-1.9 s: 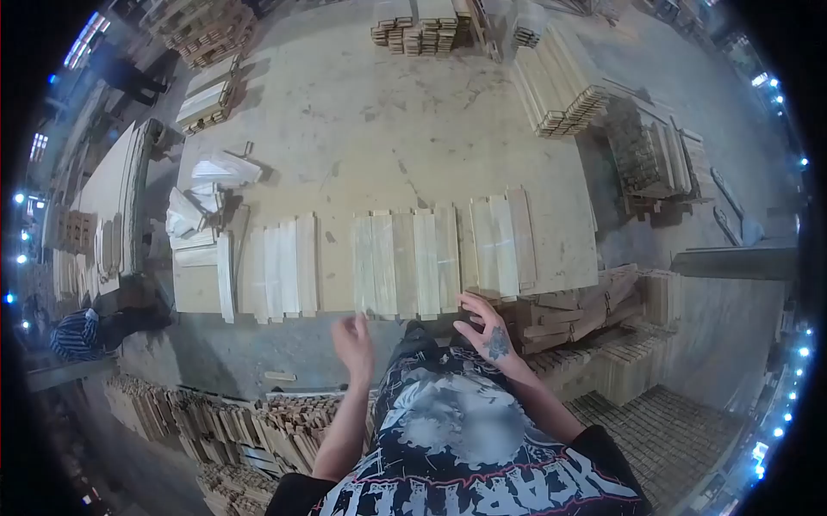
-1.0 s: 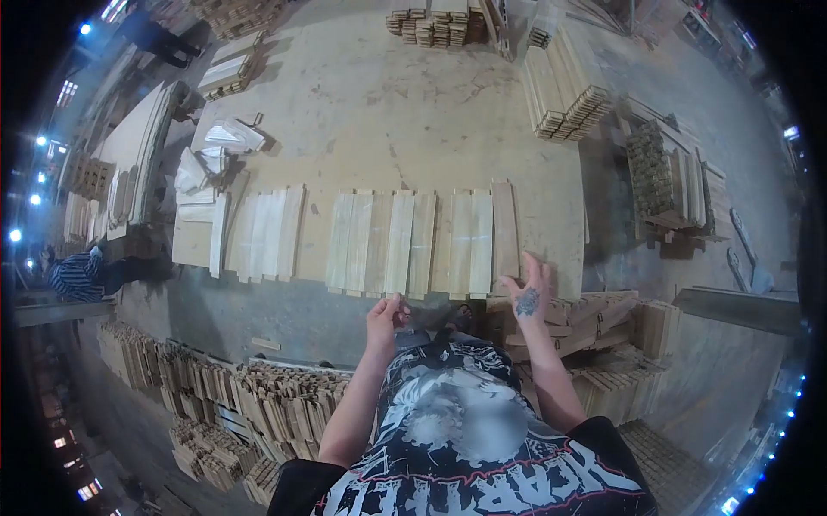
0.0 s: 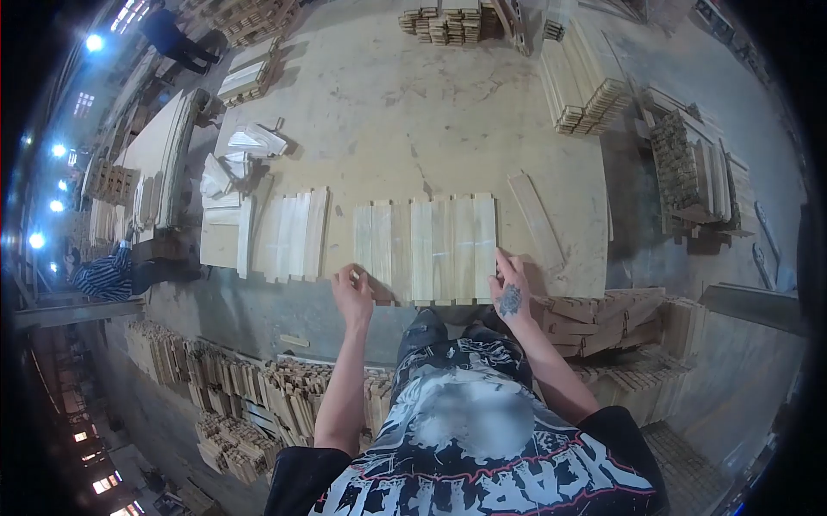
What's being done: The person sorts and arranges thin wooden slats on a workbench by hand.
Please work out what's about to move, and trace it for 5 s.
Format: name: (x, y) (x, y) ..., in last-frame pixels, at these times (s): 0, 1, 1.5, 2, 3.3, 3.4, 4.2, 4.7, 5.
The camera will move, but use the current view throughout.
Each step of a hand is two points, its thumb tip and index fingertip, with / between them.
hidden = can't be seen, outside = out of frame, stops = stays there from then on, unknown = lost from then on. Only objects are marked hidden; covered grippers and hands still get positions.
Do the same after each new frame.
bundle of pale wooden slats: (425, 249) (420, 263) (420, 261) (392, 257) (411, 261) (410, 259) (400, 260) (413, 260) (415, 259)
beige wooden slat: (267, 237) (267, 237) (266, 231) (333, 249) (342, 260) stops
left hand: (363, 276)/(355, 268) (240, 248)/(229, 247) (266, 257)/(259, 255) (326, 283)/(324, 276) (421, 316)/(429, 326) (434, 319)/(440, 327) (427, 334)/(443, 321) (333, 295)/(336, 293) (342, 292)/(347, 293)
right hand: (494, 279)/(497, 249) (491, 276)/(495, 265) (488, 276)/(497, 264) (486, 277)/(495, 265) (494, 286)/(498, 266) (494, 288)/(499, 271) (493, 307)/(491, 310) (486, 311)/(491, 322) (487, 302)/(489, 302)

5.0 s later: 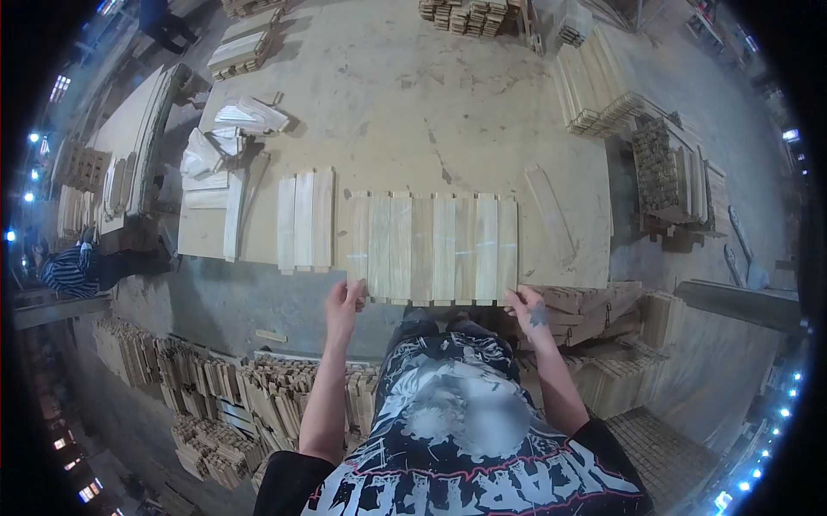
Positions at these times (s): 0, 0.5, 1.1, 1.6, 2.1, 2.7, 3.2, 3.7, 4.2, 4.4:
bundle of pale wooden slats: (434, 248) (429, 248) (430, 246) (435, 232) (442, 231) (432, 298) (260, 299) (245, 221) (235, 157) (225, 106)
beige wooden slat: (359, 245) (360, 249) (382, 253) hidden hidden hidden hidden hidden hidden hidden
left hand: (356, 283)/(360, 285) (369, 281)/(375, 289) (409, 281)/(414, 285) (445, 283)/(405, 258) (457, 285)/(420, 245) (433, 348)/(411, 294) (205, 326)/(251, 281) (225, 290)/(224, 233) (231, 191)/(243, 146) (208, 139)/(231, 115)
right hand: (507, 292)/(506, 293) (494, 287)/(495, 300) (448, 293)/(452, 290) (465, 288)/(457, 296) (469, 289)/(461, 296) (434, 284)/(419, 281) (226, 348)/(235, 272) (224, 256)/(235, 204) (203, 142)/(257, 111) (205, 109)/(261, 80)

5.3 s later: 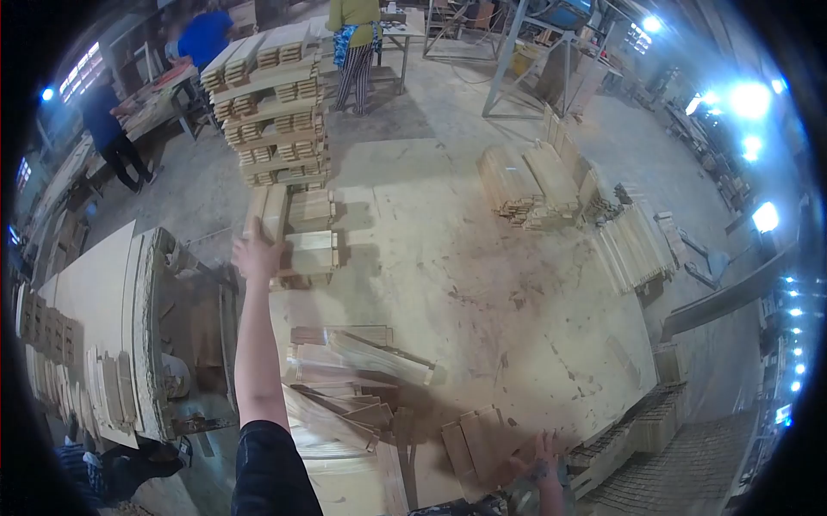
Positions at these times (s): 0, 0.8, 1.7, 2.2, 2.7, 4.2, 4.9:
brownish wooden slat: (623, 362) (623, 362) (623, 362) (623, 362) (624, 360) (610, 382) (610, 382)
tan wooden slat: (496, 441) (496, 441) (496, 441) (496, 441) (498, 442) (586, 386) (600, 389)
whitish wooden slat: (477, 446) (477, 446) (477, 446) (477, 446) (475, 440) (562, 392) (572, 395)
whitish wooden slat: (457, 454) (457, 454) (457, 454) (457, 454) (456, 443) (553, 397) (565, 398)
left hand: (283, 246)/(254, 219) (271, 276)/(224, 256) (451, 510)/(428, 506) (482, 482)/(465, 473) (481, 455)/(459, 458) (592, 432)/(591, 408) (604, 414)/(600, 402)
right hand: (508, 464)/(545, 432) (511, 464)/(543, 430) (576, 462)/(576, 444) (601, 461)/(605, 447) (628, 383)/(638, 364) (628, 283)/(620, 286) (629, 280)/(620, 284)

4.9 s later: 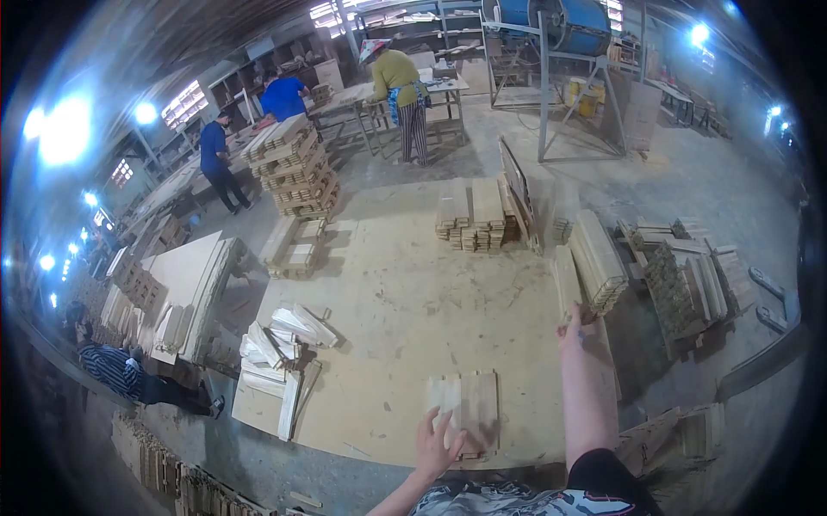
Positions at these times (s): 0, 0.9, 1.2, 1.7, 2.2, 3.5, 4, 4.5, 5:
stack of pale wooden slats: (569, 286) (532, 417) (512, 424) (520, 415) (563, 408) (596, 401) (613, 400) (599, 406) (593, 408)
pale greenish wooden slat: hidden hidden (446, 404) (409, 409) (411, 417) stops
tan wooden slat: hidden hidden hidden hidden hidden (546, 398) (547, 399) (522, 398) (520, 399)
beige wooden slat: hidden hidden hidden hidden hidden (569, 407) (562, 411) (539, 399) (538, 397)
whitish wooden slat: hidden hidden hidden hidden hidden hidden (591, 406) (558, 410) (554, 409)
left hand: (464, 435)/(450, 413) (516, 434)/(499, 420) (455, 436)/(432, 418) (417, 430)/(397, 417) (496, 432)/(497, 413) (558, 440)/(567, 417) (563, 444)/(572, 414) (559, 442)/(567, 411) (559, 434)/(562, 409)
right hand: (572, 303)/(572, 310) (526, 418)/(513, 418) (511, 423)/(496, 417) (516, 413)/(516, 410) (554, 404)/(563, 405) (583, 402)/(592, 398) (597, 404)/(599, 397) stops

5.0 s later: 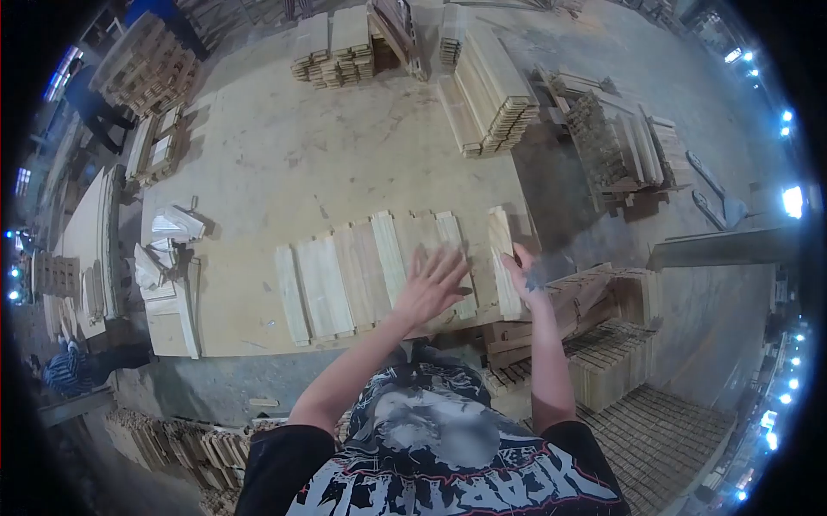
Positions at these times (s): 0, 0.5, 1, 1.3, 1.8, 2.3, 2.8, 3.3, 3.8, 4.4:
stack of pale wooden slats: (505, 262) (475, 252) (471, 257) (449, 283) stops
pale greenish wooden slat: (291, 295) (291, 295) (291, 295) (273, 315) stops
pale greenish wooden slat: (390, 261) (390, 261) (390, 261) (390, 261) (350, 284) (328, 268) (232, 319) (259, 325) stops
tan wooden slat: (411, 252) (387, 297) (387, 297) (387, 297) (387, 297) (387, 297) (387, 297) (387, 297) (368, 298) (375, 297)
beige wooden slat: (432, 248) (399, 299) stops
whitish wooden slat: (455, 262) (429, 294) stops
left hand: (463, 296)/(463, 263) (286, 316)/(274, 311) (303, 321)/(286, 314) (284, 343)/(269, 335) (366, 345)/(367, 310) (332, 320)/(325, 299) (248, 363)/(234, 351) (254, 369)/(244, 355) (279, 357)/(278, 343) (376, 342)/(373, 314)
right hand: (503, 256)/(507, 247) (478, 265)/(486, 247) (474, 272)/(480, 251) (456, 297)/(457, 281) (458, 292)/(459, 279) (446, 292)/(443, 280) (449, 314)/(448, 305) (415, 341)/(417, 345) (378, 348)/(380, 352) (381, 350)/(381, 350)

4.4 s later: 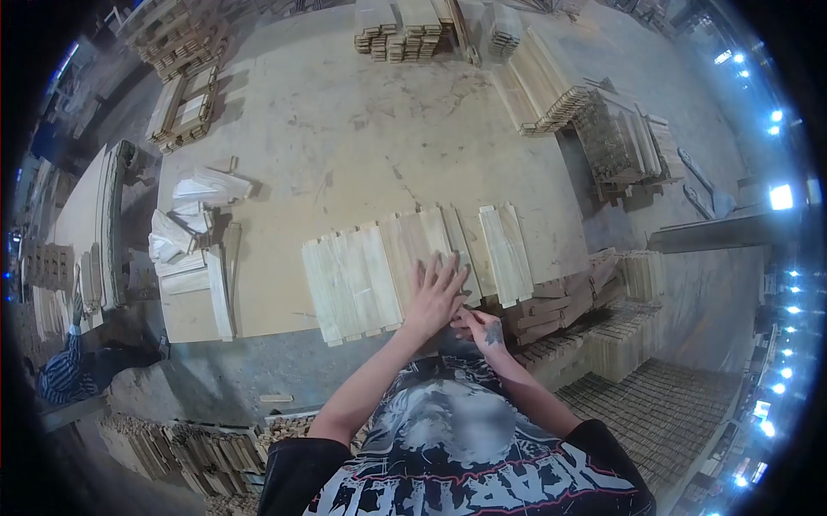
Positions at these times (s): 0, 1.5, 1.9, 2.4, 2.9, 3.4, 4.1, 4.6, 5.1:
brownish wooden slat: (437, 243) (437, 243) (437, 243) (417, 253) (427, 244) (484, 233) (543, 202) stops
tan wooden slat: (413, 255) (413, 255) (413, 255) (398, 265) (403, 252) (433, 242) (454, 236) (454, 236) hidden
tan wooden slat: (460, 253) (439, 256) (439, 256) (439, 254) (442, 243) (479, 250) (479, 250) (479, 250) hidden
whitish wooden slat: (499, 255) (481, 254) (291, 290) (301, 287) (303, 293) stops
brownish wooden slat: hidden hidden hidden hidden hidden (523, 96) (522, 96) (513, 89) (527, 161)
left hand: (464, 297)/(464, 268) (484, 291)/(472, 264) (295, 323)/(285, 312) (307, 325)/(293, 312) (400, 294)/(391, 278) (438, 273)/(423, 249) (456, 269)/(441, 249) (458, 285)/(443, 265) (488, 205)/(467, 196)
right hand: (462, 308)/(456, 311) (496, 316)/(493, 321) (477, 296)/(475, 284) (397, 298)/(392, 261) (429, 282)/(425, 252) (517, 272)/(536, 243) (509, 132)/(523, 133) (494, 124)/(519, 113) (498, 217)/(507, 205)

